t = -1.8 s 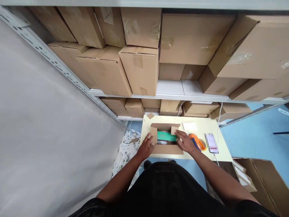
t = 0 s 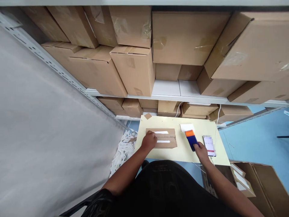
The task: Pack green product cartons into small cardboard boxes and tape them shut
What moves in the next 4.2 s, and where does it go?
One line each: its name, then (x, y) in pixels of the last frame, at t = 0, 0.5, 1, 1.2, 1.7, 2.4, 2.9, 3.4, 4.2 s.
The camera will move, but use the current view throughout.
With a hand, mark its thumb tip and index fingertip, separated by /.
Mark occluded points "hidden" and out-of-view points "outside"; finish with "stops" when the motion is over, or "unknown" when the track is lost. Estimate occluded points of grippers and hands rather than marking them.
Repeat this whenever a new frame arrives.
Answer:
small cardboard box: (162, 138) (160, 144) (159, 145) (160, 144) (161, 141) (161, 142) (161, 139) stops
orange and blue tape dispenser: (191, 140) (158, 135) (154, 137) (155, 138) (160, 139) (161, 137) (186, 136) (188, 138) (186, 140)
left hand: (154, 137)/(156, 136) (148, 129)/(153, 132) (149, 133)/(150, 135) (144, 134)/(146, 134) (145, 138)/(147, 137) (155, 144)/(153, 132) stops
right hand: (195, 143)/(194, 146) (160, 133)/(166, 137) (156, 133)/(162, 137) (156, 134)/(163, 137) (161, 135)/(168, 138) (159, 135)/(165, 135) (182, 133)/(190, 138) (183, 136)/(190, 138) (185, 143)/(186, 143)

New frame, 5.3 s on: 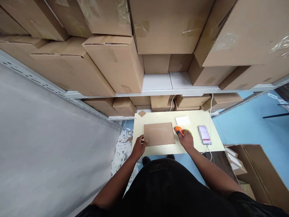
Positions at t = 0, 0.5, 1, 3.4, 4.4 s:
orange and blue tape dispenser: (182, 133) (181, 130) (182, 140) (172, 153) (172, 149)
left hand: (146, 140)/(144, 136) (144, 142)/(146, 138) (168, 133)/(169, 134) (146, 150)/(150, 134) (165, 149)/(161, 133)
right hand: (178, 133)/(180, 133) (180, 135)/(181, 134) (183, 142)/(183, 145) (176, 144)/(170, 148) (175, 144)/(169, 148)

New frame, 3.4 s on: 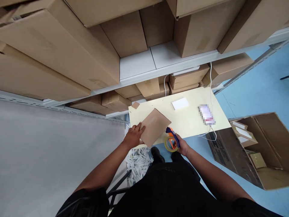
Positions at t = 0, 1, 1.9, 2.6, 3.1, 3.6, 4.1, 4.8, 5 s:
small cardboard box: (154, 127) (151, 121) (153, 127) (150, 124) (146, 123) stops
orange and blue tape dispenser: (172, 140) (172, 137) (170, 126) (172, 140) (176, 138) (162, 143) (188, 134) (182, 121) (179, 121)
left hand: (144, 142)/(145, 126) (163, 138)/(156, 123) (158, 150)/(160, 130) (162, 143)/(158, 126) (158, 133)/(156, 121) stops
right hand: (175, 131)/(169, 135) (173, 131)/(168, 135) (172, 121)/(167, 124) (174, 133)/(169, 137) (177, 130)/(173, 135) (155, 135)/(157, 137) (190, 131)/(191, 138) (184, 122)/(187, 126) (181, 123)/(184, 127)

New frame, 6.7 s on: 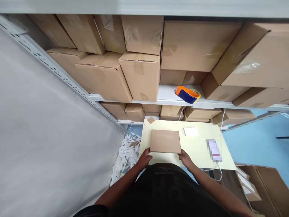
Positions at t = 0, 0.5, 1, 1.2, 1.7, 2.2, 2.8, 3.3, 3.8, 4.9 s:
white adhesive label: (191, 131) (191, 131) (191, 131) (191, 131) (191, 130) (190, 130) (190, 130) (191, 129) (199, 131) (209, 132)
left hand: (152, 157)/(153, 147) (151, 151)/(154, 144) (151, 146)/(153, 144) (161, 144)/(163, 143) (192, 134)/(190, 133) (189, 132)/(189, 132) (189, 130)/(189, 131) (189, 129)/(191, 129) (205, 129)/(208, 130) (198, 130)/(196, 126)
right hand: (180, 158)/(176, 149) (181, 149)/(180, 143) (186, 154)/(184, 153) (186, 154)/(184, 156) (197, 153)/(194, 154) (202, 153)/(199, 155) (202, 150)/(199, 152) (200, 135)/(197, 133) (202, 129)/(201, 129) (224, 131)/(221, 133)

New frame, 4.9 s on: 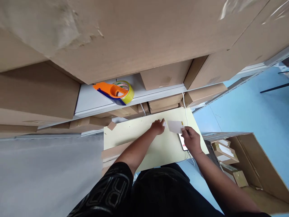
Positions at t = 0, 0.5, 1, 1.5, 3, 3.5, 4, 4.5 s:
white adhesive label: (175, 127) (162, 129) (134, 153) (106, 182) outside outside (97, 201) (93, 192)
white label backing paper: hidden hidden hidden hidden hidden hidden (80, 216) (60, 214)
left hand: (165, 126)/(164, 119) (152, 135)/(152, 137) (124, 178)/(130, 172) outside outside outside outside outside
right hand: (183, 129)/(183, 130) (172, 131)/(173, 130) (129, 162)/(132, 145) (86, 207)/(102, 174) outside outside (91, 202)/(98, 198) (90, 200)/(96, 195)

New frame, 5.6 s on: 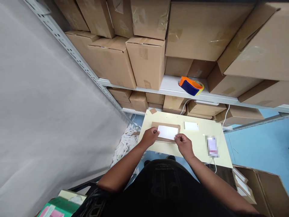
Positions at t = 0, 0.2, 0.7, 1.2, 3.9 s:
left hand: (159, 132)/(158, 134) (158, 130)/(158, 132) (156, 130)/(155, 128) (157, 134)/(154, 131) (234, 146)/(228, 147)
right hand: (175, 137)/(175, 137) (174, 135)/(172, 133) (173, 135)/(171, 133) (177, 138)/(177, 134) outside/(280, 176)

